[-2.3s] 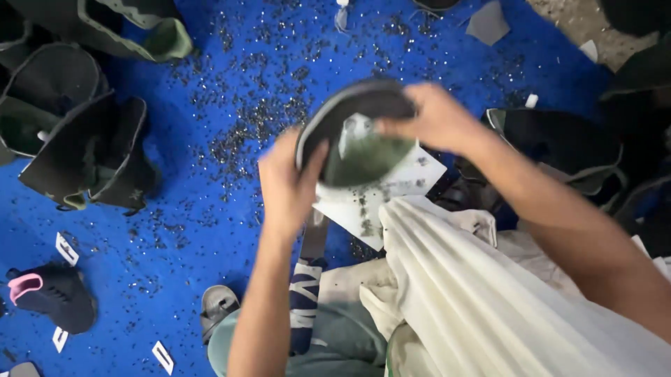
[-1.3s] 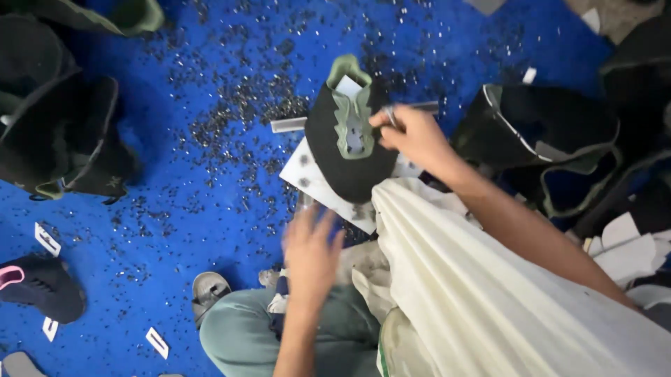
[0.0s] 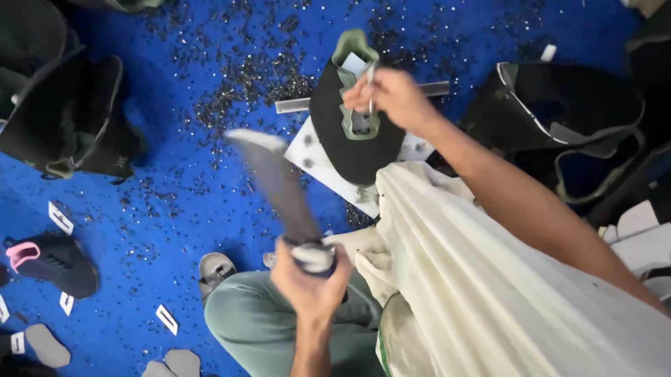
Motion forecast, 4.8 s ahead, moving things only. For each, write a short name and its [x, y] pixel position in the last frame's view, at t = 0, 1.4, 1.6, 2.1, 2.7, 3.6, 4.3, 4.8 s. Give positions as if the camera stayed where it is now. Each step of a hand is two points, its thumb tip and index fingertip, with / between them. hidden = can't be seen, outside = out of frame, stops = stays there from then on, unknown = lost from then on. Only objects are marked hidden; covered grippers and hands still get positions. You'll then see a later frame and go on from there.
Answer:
flat metal bar with cloth-wrapped handle: [294, 215] [298, 286] [348, 170] [305, 245] [253, 376] [331, 176] [294, 204] [311, 189]
small metal hole punch: [371, 89] [370, 68] [375, 72] [360, 71] [347, 108] hidden [355, 64] [361, 47]
left hand: [341, 247]/[314, 244] [350, 214]/[327, 212] [360, 202]/[338, 192] [346, 189]/[323, 187] [303, 337]/[269, 315] [351, 213]/[329, 207] [345, 230]/[314, 227] [341, 214]/[321, 210]
right hand: [368, 87]/[363, 91] [361, 75]/[357, 74] [369, 67]/[361, 68] [360, 76]/[348, 66] [342, 115]/[337, 118] [345, 115]/[341, 111] [349, 60]/[344, 66] [349, 58]/[344, 63]

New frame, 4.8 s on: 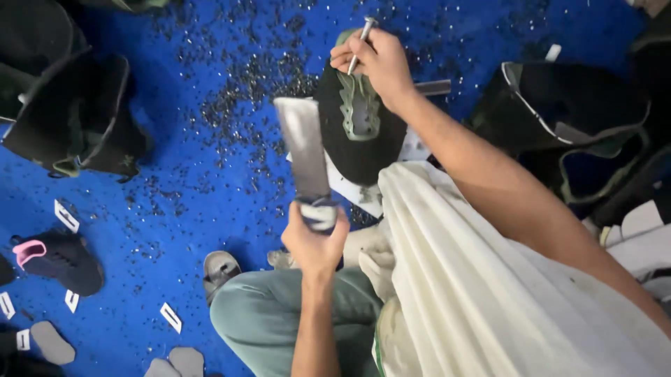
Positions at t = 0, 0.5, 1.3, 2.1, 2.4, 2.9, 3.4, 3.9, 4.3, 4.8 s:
black shoe upper with green trim: [362, 117] [362, 117] [370, 101] hidden hidden hidden hidden hidden hidden hidden
black shoe upper with green trim: [561, 105] [561, 105] [561, 105] [506, 89] [317, 103] [378, 167] [382, 167] [363, 132] [341, 97] [346, 111]
flat metal bar with cloth-wrapped handle: [310, 178] [288, 232] [263, 279] stops
small metal hole punch: [361, 45] [344, 73] [408, 52] [512, 83] [376, 172] [378, 172] [380, 172] [382, 173] [388, 160] [396, 146]
left hand: [343, 208]/[322, 205] [341, 191]/[320, 186] [339, 99]/[319, 104] [39, 128]/[5, 100] [312, 141]/[291, 125] [336, 168]/[333, 155] [357, 200]/[350, 188] [315, 170]/[320, 143] [284, 102]/[290, 69] [317, 173]/[331, 148]
right hand: [349, 56]/[344, 61] [338, 79]/[330, 70] [400, 66]/[389, 51] [488, 101]/[500, 79] [383, 173]/[367, 158] [383, 158]/[369, 136] [360, 176]/[356, 134] [392, 180]/[379, 168] [396, 107]/[386, 26] [402, 138]/[378, 118]

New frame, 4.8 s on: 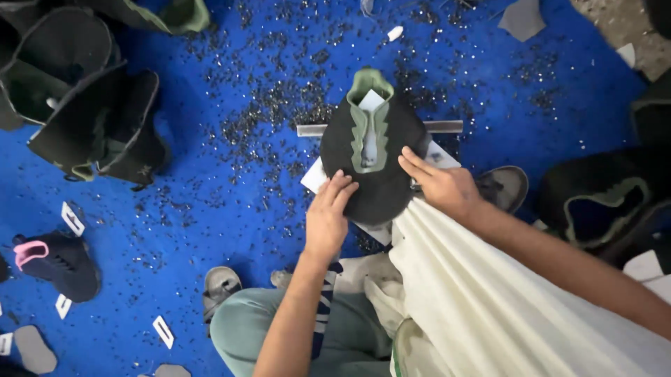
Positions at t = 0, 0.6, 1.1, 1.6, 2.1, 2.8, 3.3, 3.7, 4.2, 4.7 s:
black shoe upper with green trim: [372, 149] [376, 154] [373, 152] [379, 146] [390, 145] [396, 142] stops
flat metal bar with cloth-wrapped handle: [328, 288] [328, 288] [328, 288] [328, 288] [328, 288] [347, 268] [348, 280] [333, 342] [343, 252] [384, 205]
small metal hole punch: [415, 185] [404, 202] [462, 145] [472, 131] [503, 117] [405, 141] [405, 146] [399, 154] [402, 134] [404, 126]
left hand: [337, 205]/[354, 182] [357, 223]/[371, 196] [346, 179]/[325, 157] [350, 161]/[320, 130] [358, 168]/[331, 140] [357, 287]/[328, 238] [367, 302]/[332, 261] [376, 276]/[348, 255] [372, 278]/[346, 272] [383, 236]/[363, 225]
right hand: [422, 179]/[400, 157] [415, 200]/[398, 173] [449, 149]/[443, 148] [461, 145]/[452, 135] [481, 123]/[476, 114] [396, 148]/[397, 145] [397, 155]/[385, 145] [394, 157]/[385, 142] [398, 130]/[395, 132] [397, 129]/[387, 126]

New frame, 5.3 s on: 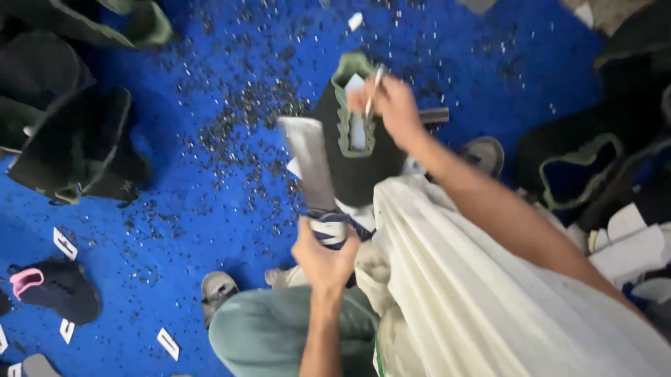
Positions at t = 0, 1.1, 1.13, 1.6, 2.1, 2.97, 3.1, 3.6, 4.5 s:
flat metal bar with cloth-wrapped handle: [319, 191] [326, 190] [317, 187] [279, 367] [205, 298] [314, 193] [246, 226] [284, 200] [319, 255]
small metal hole punch: [373, 92] [390, 70] [401, 56] [340, 124] [341, 111] [347, 107] [347, 89] [357, 73] [436, 88]
left hand: [352, 227]/[328, 221] [353, 223]/[332, 214] [349, 227]/[329, 219] [318, 327]/[276, 320] [331, 268]/[290, 263] [341, 223]/[320, 220] [333, 244]/[311, 249] [332, 233]/[298, 227] [317, 187]/[282, 168]
right hand: [365, 96]/[359, 102] [385, 76]/[374, 75] [393, 63]/[385, 69] [333, 130]/[332, 134] [334, 109]/[331, 115] [340, 111]/[334, 111] [340, 87]/[335, 94] [348, 72]/[342, 77] [417, 92]/[408, 84]

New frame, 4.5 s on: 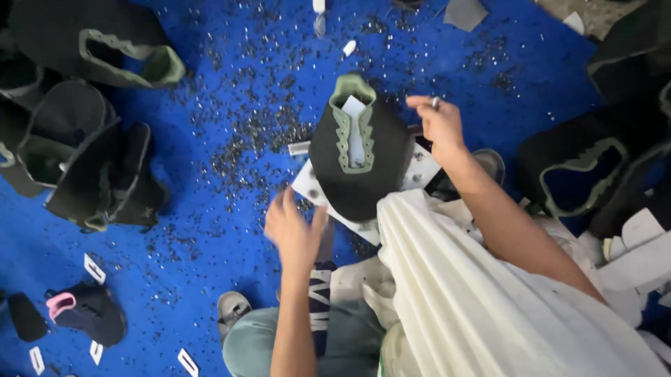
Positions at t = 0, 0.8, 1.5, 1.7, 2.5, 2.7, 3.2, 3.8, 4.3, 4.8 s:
black shoe upper with green trim: [579, 164] [624, 135] [311, 191] [341, 196] [348, 186] [335, 100] [354, 155] stops
flat metal bar with cloth-wrapped handle: [321, 278] [321, 278] [321, 278] [321, 278] [321, 278] [321, 278] [321, 278] [321, 278] [332, 286] [280, 344]
small metal hole punch: [435, 104] [548, 155] [405, 179] [417, 197] [412, 195] [410, 194] [408, 193] [398, 140] [374, 145] [371, 161]
left hand: [325, 205]/[291, 189] [280, 242]/[283, 233] [294, 222]/[297, 207] [343, 225]/[327, 201] [335, 186]/[323, 179] [309, 104]/[302, 97] [344, 207]/[361, 182] [365, 260]/[356, 229] [353, 314]/[322, 284] [344, 289]/[324, 278]
right hand: [417, 108]/[408, 101] [540, 156]/[544, 151] [399, 187]/[393, 181] [396, 209]/[382, 188] [391, 200]/[383, 177] [379, 111]/[376, 85] [409, 191]/[394, 168] [390, 155]/[382, 150] [371, 150]/[368, 152] [369, 165]/[355, 157]

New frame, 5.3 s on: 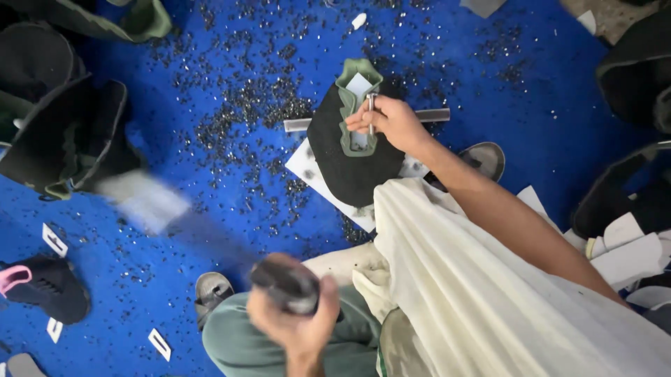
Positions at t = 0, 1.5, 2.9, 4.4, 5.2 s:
flat metal bar with cloth-wrapped handle: [220, 246] [350, 185] [335, 196] [271, 359] [339, 157]
small metal hole punch: [370, 113] [374, 88] hidden [350, 80] hidden
left hand: [331, 270]/[301, 266] [361, 212]/[340, 203] [348, 233]/[326, 222] [341, 249]/[302, 248] [343, 197]/[316, 189]
right hand: [367, 108]/[362, 114] [368, 79]/[362, 81] [340, 139]/[337, 139] [341, 82]/[337, 87] [341, 88]/[336, 86]

